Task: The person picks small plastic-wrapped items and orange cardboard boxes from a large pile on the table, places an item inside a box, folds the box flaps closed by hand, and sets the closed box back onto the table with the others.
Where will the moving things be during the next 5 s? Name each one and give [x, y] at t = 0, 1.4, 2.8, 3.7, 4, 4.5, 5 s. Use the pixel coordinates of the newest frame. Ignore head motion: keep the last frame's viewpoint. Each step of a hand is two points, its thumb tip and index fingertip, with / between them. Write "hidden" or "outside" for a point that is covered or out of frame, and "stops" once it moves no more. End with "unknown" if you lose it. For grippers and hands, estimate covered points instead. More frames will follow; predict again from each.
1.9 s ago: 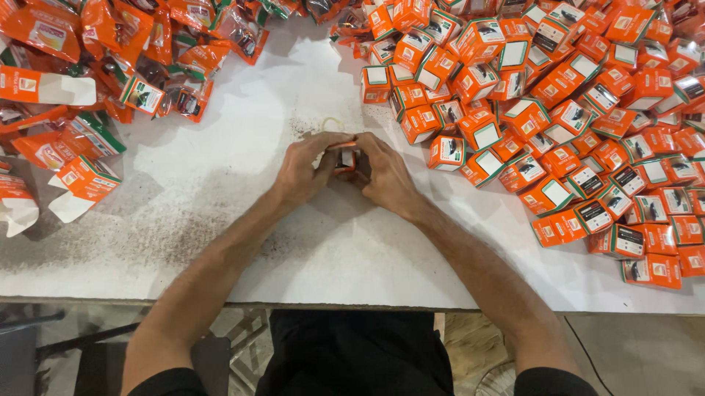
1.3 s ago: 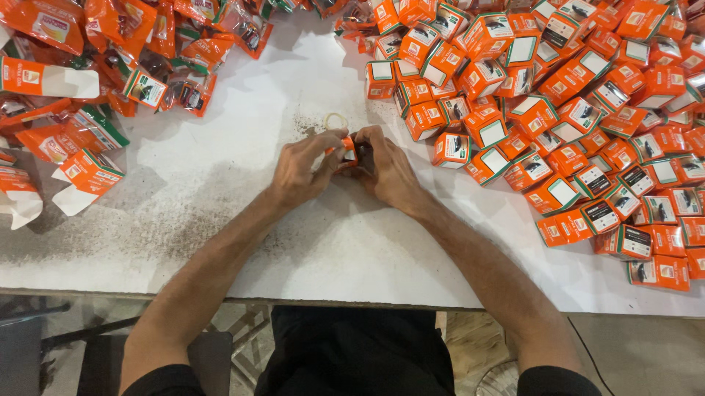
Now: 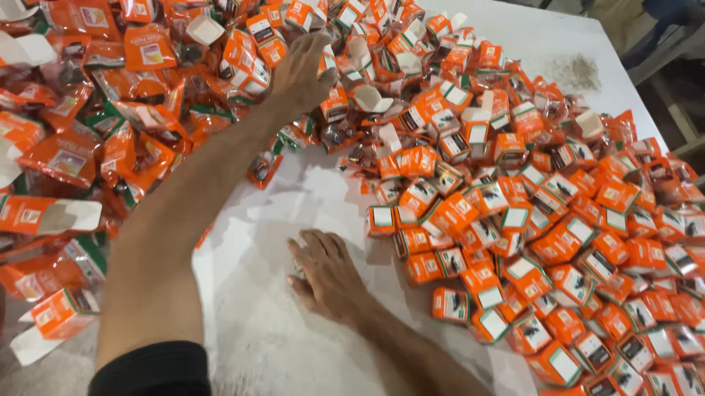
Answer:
right hand: [292, 282]/[291, 242] [290, 279]/[293, 248] [290, 282]/[291, 250] [291, 292]/[296, 265] [291, 285]/[294, 260] [305, 294]/[300, 264] [298, 291]/[290, 256]

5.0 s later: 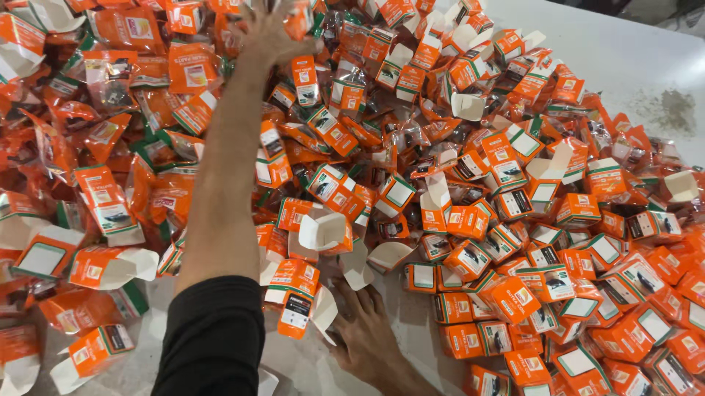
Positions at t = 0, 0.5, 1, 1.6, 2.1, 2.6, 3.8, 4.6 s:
orange cardboard box: hidden hidden [324, 304] [324, 304] [362, 393] [345, 376] outside outside
small plastic-wrapped item: hidden hidden hidden hidden hidden [285, 298] outside outside
left hand: [325, 39]/outside [310, 131]/[307, 102] [269, 142]/[251, 97] [269, 228]/[256, 174] outside [289, 333]/[298, 300] outside outside
right hand: [326, 340]/[322, 303] [319, 333]/[321, 300] [327, 336]/[327, 298] [362, 319]/[355, 283] outside/[368, 371] outside/[351, 372] outside outside

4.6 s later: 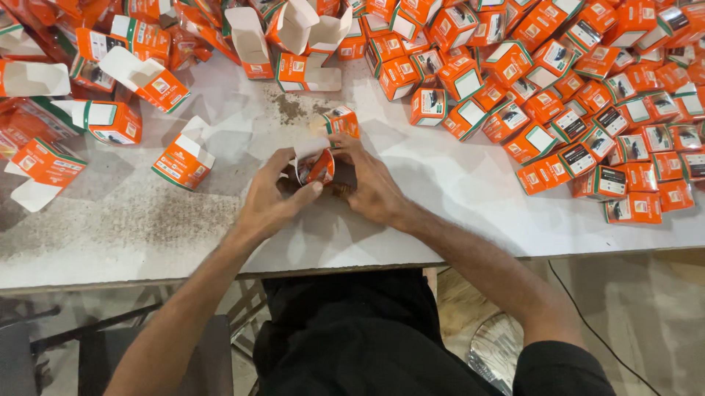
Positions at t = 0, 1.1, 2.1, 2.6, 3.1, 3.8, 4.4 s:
orange cardboard box: [315, 166] [317, 174] [437, 52] [422, 58] stops
orange cardboard box: [340, 123] [340, 123] [275, 108] [293, 164] [297, 149] [319, 164] [299, 151]
orange cardboard box: [111, 121] [111, 121] [111, 121] [111, 121] [106, 141] [99, 169] [99, 169]
orange cardboard box: [161, 88] [161, 88] [161, 88] [161, 88] [148, 107] [132, 130] [132, 130]
small plastic-wrapped item: hidden hidden hidden [179, 50] [240, 93] [321, 150] [317, 153]
left hand: [313, 178]/[305, 159] [318, 193]/[322, 169] [303, 128]/[283, 103] [308, 156]/[312, 146] unknown
right hand: [332, 192]/[332, 136] [336, 190]/[341, 160] [345, 145]/[367, 97] [323, 174]/[331, 140] [313, 181]/[328, 115] [331, 180]/[326, 145] [332, 183]/[332, 138]

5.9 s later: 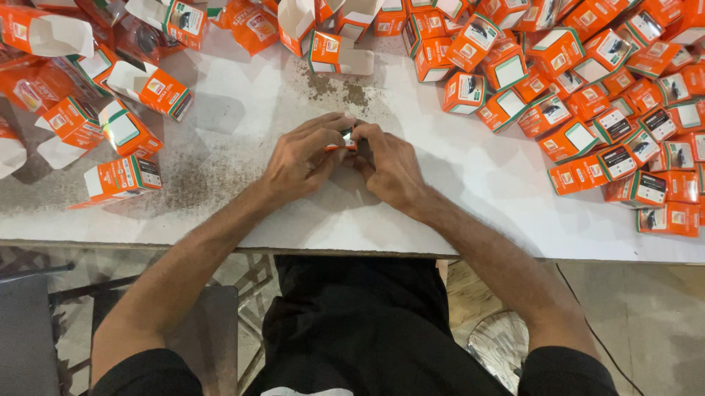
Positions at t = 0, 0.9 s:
orange cardboard box: [346, 143] [400, 40]
orange cardboard box: [328, 52] [380, 102]
left hand: [339, 155]/[342, 143] [352, 124]/[358, 83]
right hand: [356, 162]/[356, 134] [365, 129]/[370, 101]

